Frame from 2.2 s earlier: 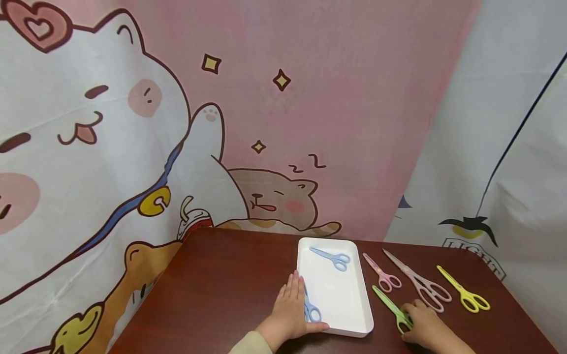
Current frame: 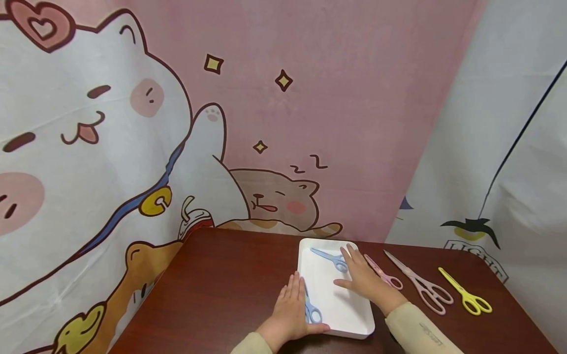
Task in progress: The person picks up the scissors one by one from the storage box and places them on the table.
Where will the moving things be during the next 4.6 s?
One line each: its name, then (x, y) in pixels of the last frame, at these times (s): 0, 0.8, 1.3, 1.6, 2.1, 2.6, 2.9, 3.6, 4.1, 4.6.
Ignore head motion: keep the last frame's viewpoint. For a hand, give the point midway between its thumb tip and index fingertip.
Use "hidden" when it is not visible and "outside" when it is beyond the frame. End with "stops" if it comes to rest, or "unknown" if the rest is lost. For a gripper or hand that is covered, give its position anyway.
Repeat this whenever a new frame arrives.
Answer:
light blue scissors: (333, 259) (333, 259) (331, 258) (332, 258) (332, 261) (332, 262) (330, 260) (336, 253) (341, 253) (348, 252)

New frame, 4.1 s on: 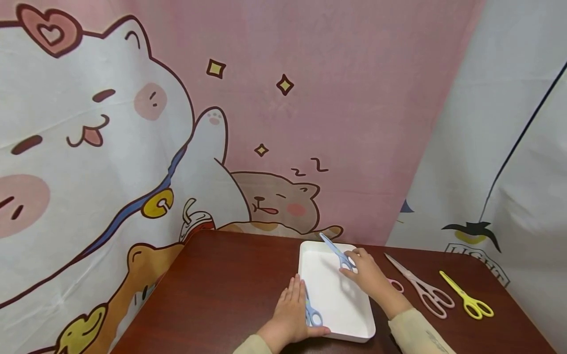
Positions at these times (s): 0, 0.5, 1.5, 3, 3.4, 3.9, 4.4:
light blue scissors: (341, 256) (348, 254) (368, 257) (396, 270) (404, 272) (413, 277) (420, 283)
right hand: (348, 262) (354, 262) (376, 266) (404, 282) (411, 285) (420, 289) (428, 294)

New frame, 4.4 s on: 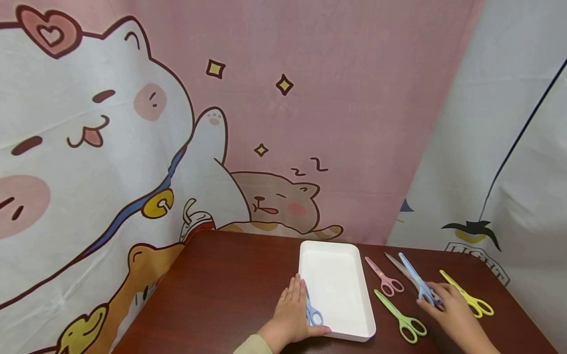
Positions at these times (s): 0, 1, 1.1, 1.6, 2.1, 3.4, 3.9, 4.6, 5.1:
light blue scissors: (420, 282) (433, 297) (434, 298) (436, 306) (437, 314) (435, 317) stops
right hand: (428, 293) (443, 311) (444, 312) (449, 322) (450, 333) (451, 339) unknown

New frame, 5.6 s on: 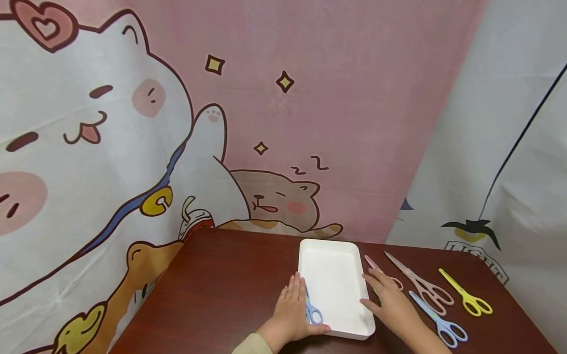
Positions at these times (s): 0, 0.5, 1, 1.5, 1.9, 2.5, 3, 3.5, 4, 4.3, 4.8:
light blue scissors: (310, 305) (310, 305) (310, 305) (315, 301) (314, 298) (318, 289) (319, 287) (321, 286) (328, 273) (331, 271) (337, 268)
right hand: (368, 289) (335, 292) (319, 303) (328, 296) (320, 306) (326, 301) (329, 299) (333, 296) (338, 283) (341, 281) (347, 279)

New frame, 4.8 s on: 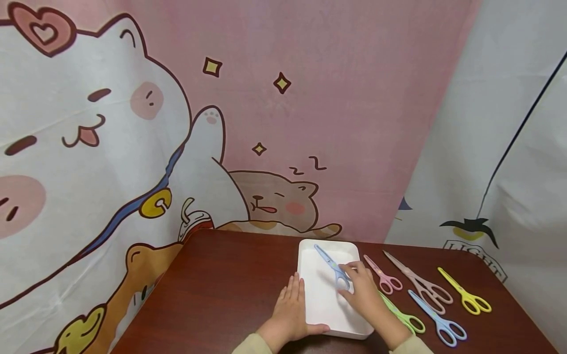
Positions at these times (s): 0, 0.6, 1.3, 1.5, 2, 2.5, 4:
light blue scissors: (336, 267) (349, 266) (370, 267) (377, 268) (394, 270) (405, 271) hidden
right hand: (346, 279) (359, 278) (379, 279) (385, 280) (403, 284) (415, 286) unknown

